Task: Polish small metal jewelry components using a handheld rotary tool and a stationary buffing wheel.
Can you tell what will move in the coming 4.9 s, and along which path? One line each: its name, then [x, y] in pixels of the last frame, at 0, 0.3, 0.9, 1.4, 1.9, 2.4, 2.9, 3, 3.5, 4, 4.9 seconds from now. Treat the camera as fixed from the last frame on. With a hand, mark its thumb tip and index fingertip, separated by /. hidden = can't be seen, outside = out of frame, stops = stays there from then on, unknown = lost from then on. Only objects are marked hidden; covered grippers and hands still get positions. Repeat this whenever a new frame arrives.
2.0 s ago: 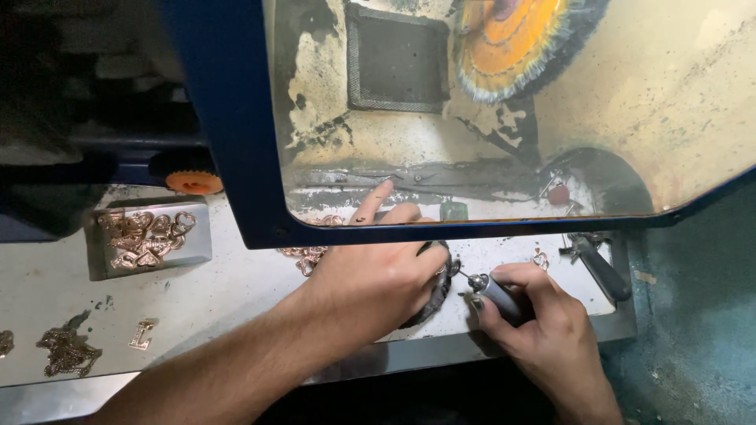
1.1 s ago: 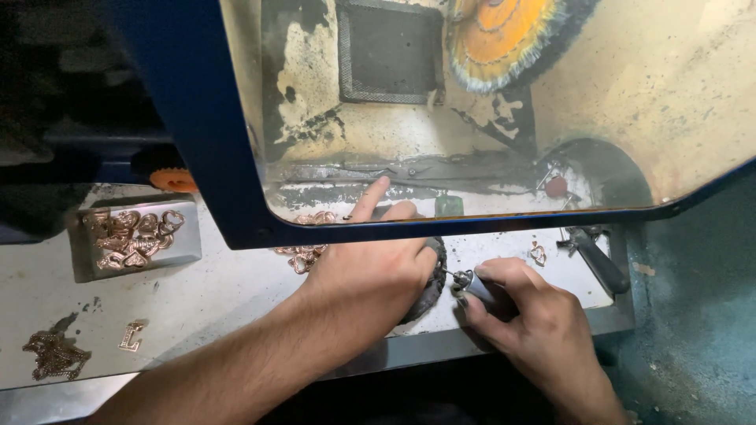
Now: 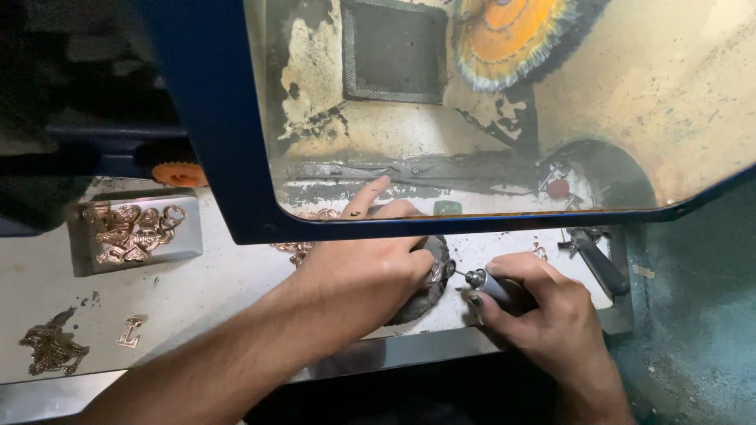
gray handheld rotary tool: [499, 289] [489, 289] [488, 282] [483, 289] [481, 290] [503, 294] [487, 299] [486, 299] [503, 299] [486, 298] [496, 299]
left hand: [399, 253]/[397, 276] [407, 262]/[403, 281] [394, 259]/[397, 286] [402, 260]/[401, 286] [398, 262]/[399, 283] [411, 265]/[402, 276] [399, 251]/[402, 270] [403, 253]/[405, 271] [423, 263]/[411, 266] [404, 255]/[407, 268] [416, 268]/[422, 269]
right hand: [479, 302]/[492, 269] [470, 303]/[481, 268] [470, 296]/[480, 265] [466, 306]/[476, 269] [465, 310]/[472, 273] [483, 302]/[503, 273] [465, 312]/[484, 279] [463, 311]/[482, 280] [483, 304]/[501, 278] [467, 309]/[487, 278] [477, 305]/[496, 277]

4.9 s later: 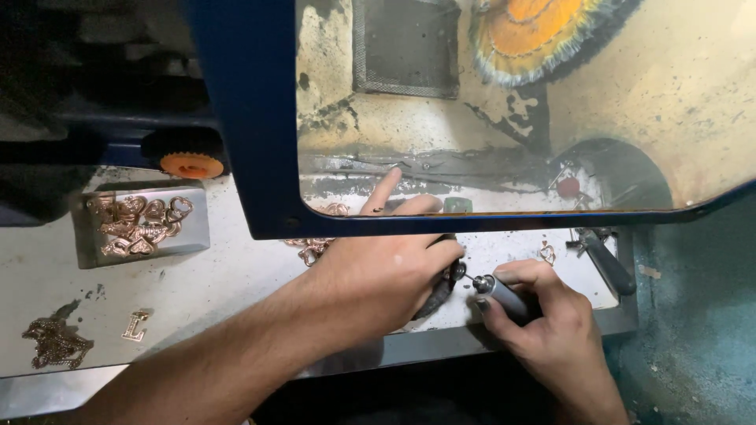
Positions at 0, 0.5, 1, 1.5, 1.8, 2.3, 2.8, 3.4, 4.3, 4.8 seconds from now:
gray handheld rotary tool: [506, 297] [495, 300] [503, 299] [568, 302] [559, 292] [628, 320] [628, 312] [528, 257] [547, 274] [525, 279]
heart-shaped rose-gold pendant: [547, 253] [547, 253] [547, 253] [547, 253] [547, 253] [547, 253] [506, 252] [445, 252] [447, 250] [447, 258]
left hand: [429, 265]/[435, 266] [428, 256]/[431, 267] [428, 256]/[428, 270] [436, 269]/[441, 283] [305, 262]/[335, 247] [478, 276]/[491, 263] [548, 268]/[550, 257] [459, 275]/[466, 228] [452, 259]/[447, 239] [450, 249]/[449, 253]
right hand: [487, 303]/[506, 275] [475, 311]/[492, 279] [484, 309]/[499, 283] [550, 298]/[559, 281] [550, 294]/[558, 275] [655, 303]/[638, 285] [657, 307]/[637, 285] [509, 262]/[527, 236] [511, 275]/[556, 250] [501, 281]/[525, 255]

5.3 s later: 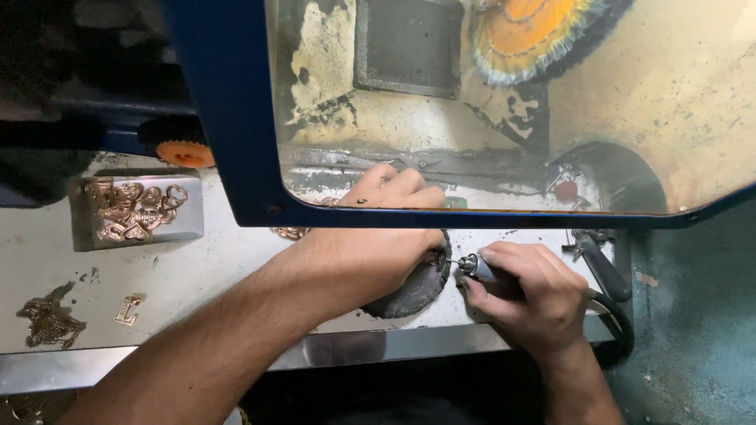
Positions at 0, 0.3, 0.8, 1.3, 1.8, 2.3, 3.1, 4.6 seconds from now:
heart-shaped rose-gold pendant: [435, 255] hidden hidden hidden [433, 259] hidden hidden [428, 269]
left hand: [437, 246]/[419, 253] [428, 235]/[421, 251] [417, 235]/[422, 249] [419, 234]/[428, 248] [419, 244]/[413, 251] [428, 236]/[430, 247] [405, 240]/[404, 262] [410, 244]/[408, 258]

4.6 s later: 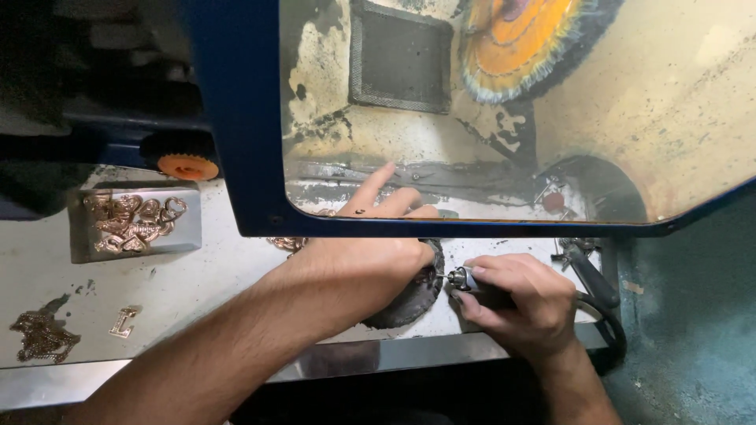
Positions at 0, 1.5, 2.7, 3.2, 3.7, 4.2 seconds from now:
gray handheld rotary tool: [482, 284] [486, 287] [515, 271] [481, 286] stops
left hand: [404, 253]/[403, 266] [408, 244]/[414, 263] [418, 239]/[420, 255] [403, 252]/[397, 271] [403, 244]/[408, 273] [410, 251]/[410, 267]
right hand: [459, 295]/[477, 268] [462, 302]/[483, 272] [496, 263]/[519, 256] [457, 300]/[479, 271] stops

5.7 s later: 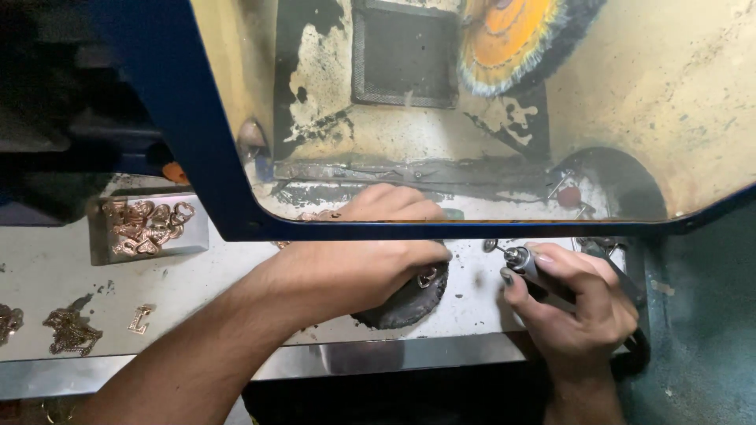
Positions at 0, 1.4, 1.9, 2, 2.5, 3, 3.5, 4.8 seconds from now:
gray handheld rotary tool: [536, 272] [540, 163] stops
dark gray round buffing pad: [402, 290] [402, 290] [586, 286] [648, 287] hidden hidden hidden hidden
pile of rose-gold pendants: [282, 243] hidden [312, 250] [322, 251] [370, 252] [397, 262] [397, 262] [370, 262]
heart-shaped rose-gold pendant: [426, 277] [388, 252] hidden hidden hidden hidden hidden hidden
left hand: [430, 258]/[447, 257] [380, 254]/[380, 235] [303, 283]/[302, 265] [322, 276]/[318, 250] [364, 286]/[384, 255] [370, 331]/[386, 288] [362, 352]/[369, 313] [307, 381]/[317, 371]
right hand: [513, 265]/[545, 263] [419, 347]/[427, 298] [644, 357]/[630, 324] [717, 353]/[700, 321] [745, 325]/outside [750, 103]/[724, 106] [643, 215]/[664, 219] [354, 300]/[339, 284]

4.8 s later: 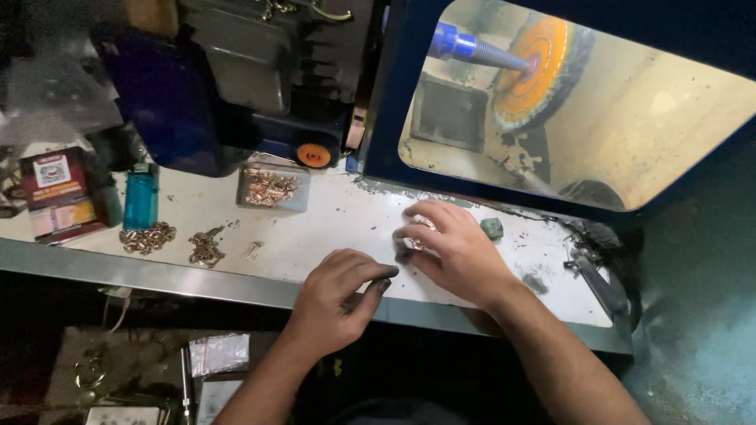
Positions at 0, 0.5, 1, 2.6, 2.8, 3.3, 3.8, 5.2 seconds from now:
green polishing compound block: [491, 228] [494, 233] hidden [528, 138] [516, 174] [486, 263] stops
pile of rose-gold pendants: [417, 235] [458, 243] stops
small metal jewelry piece: hidden hidden hidden hidden hidden hidden [489, 179] [498, 134]
left hand: [385, 279]/[394, 270] [318, 353]/[327, 348] [205, 286]/[218, 287] [424, 300]/[420, 295] [436, 247]/[444, 210] [461, 211]/[465, 221] [478, 178]/[492, 172] [499, 125]/[503, 120]
right hand: [408, 251]/[402, 235] [499, 247]/[488, 221] [561, 228]/[568, 205] [525, 137]/[522, 136] [509, 182]/[511, 168] [498, 225]/[508, 233] [494, 186]/[483, 172] [506, 142]/[511, 152]

